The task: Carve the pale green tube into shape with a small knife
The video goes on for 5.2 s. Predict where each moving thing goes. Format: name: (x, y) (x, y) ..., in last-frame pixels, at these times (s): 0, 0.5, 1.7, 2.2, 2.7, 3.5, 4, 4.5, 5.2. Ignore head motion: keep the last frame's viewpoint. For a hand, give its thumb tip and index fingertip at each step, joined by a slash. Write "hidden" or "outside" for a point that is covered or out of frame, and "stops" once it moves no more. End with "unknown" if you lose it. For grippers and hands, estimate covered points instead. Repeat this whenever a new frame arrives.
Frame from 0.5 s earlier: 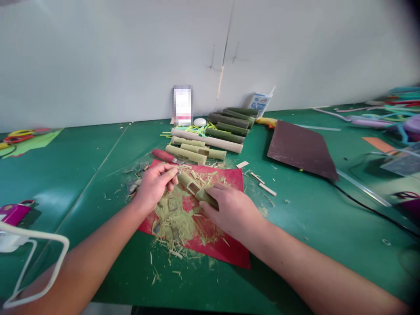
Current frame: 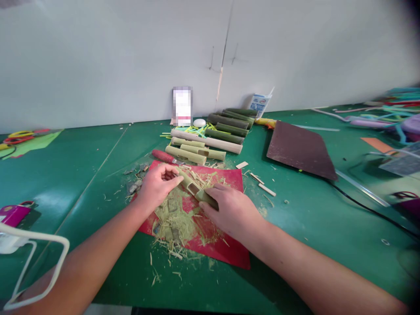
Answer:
left hand: (182, 177)/(178, 174) (178, 177)/(181, 170) (179, 172)/(179, 170) (183, 177)/(182, 182) (184, 178)/(182, 184) (181, 175)/(178, 183) stops

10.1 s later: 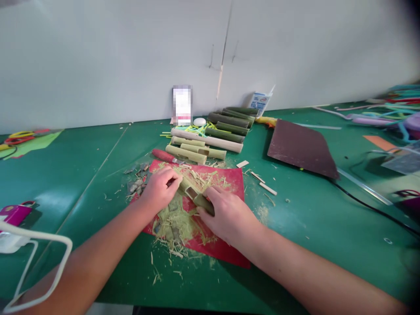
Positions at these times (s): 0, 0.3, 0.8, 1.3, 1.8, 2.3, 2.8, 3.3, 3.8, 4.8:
left hand: (179, 174)/(177, 181) (185, 182)/(182, 188) (186, 184)/(183, 190) (187, 186)/(189, 189) (189, 189)/(192, 189) (189, 190)/(192, 189) (189, 190)/(193, 190) (191, 190)/(192, 195) (191, 189)/(194, 194) (188, 186)/(189, 183)
right hand: (204, 206)/(208, 204) (204, 206)/(207, 203) (205, 206)/(209, 204) (205, 206)/(209, 204) (217, 199)/(211, 192) (218, 196)/(208, 189) (202, 196)/(201, 190) stops

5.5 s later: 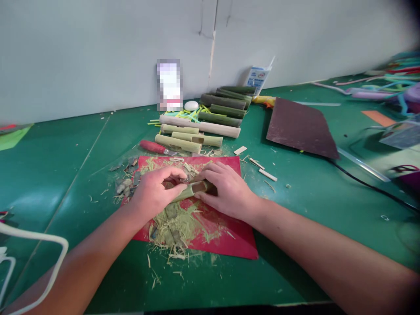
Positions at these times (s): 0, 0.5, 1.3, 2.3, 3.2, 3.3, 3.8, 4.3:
left hand: (185, 184)/(185, 178) (185, 182)/(185, 183) (186, 186)/(188, 189) (186, 190)/(189, 195) (186, 190)/(187, 195) stops

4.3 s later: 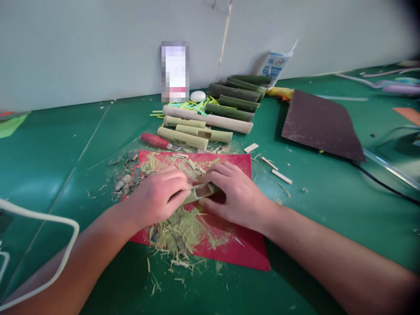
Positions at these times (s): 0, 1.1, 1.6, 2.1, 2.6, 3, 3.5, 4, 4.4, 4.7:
pale green bamboo tube with a rectangular slot: (198, 192) (203, 181) (200, 179) (199, 182) (196, 179) (196, 179) (194, 181) (191, 178) (199, 177) (201, 175)
left hand: (188, 192)/(189, 197) (177, 168)/(178, 163) (173, 165)/(177, 162) (175, 167)/(177, 161) (183, 172)/(184, 176) (180, 167)/(181, 174) (176, 165)/(177, 172) (164, 155)/(167, 156) (159, 153)/(162, 153) (164, 160)/(167, 159)
right hand: (202, 197)/(202, 187) (209, 191)/(210, 185) (208, 190)/(207, 185) (208, 192)/(207, 190) (205, 193)/(205, 188) (203, 192)/(207, 188) (202, 193)/(206, 188) (203, 192)/(205, 187) (215, 185)/(212, 176) (220, 179)/(214, 170)

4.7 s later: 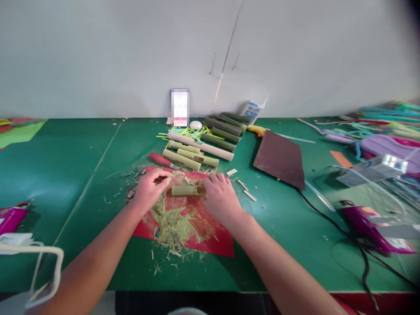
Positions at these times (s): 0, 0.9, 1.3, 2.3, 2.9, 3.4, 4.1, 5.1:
small grey piece of sandpaper: (165, 178) (170, 187) hidden hidden hidden hidden hidden hidden
left hand: (171, 178)/(172, 177) (170, 190)/(172, 188) (173, 199)/(177, 197) stops
right hand: (209, 195)/(205, 188) (186, 198)/(183, 189) (187, 201)/(183, 193) (187, 201)/(186, 193) stops

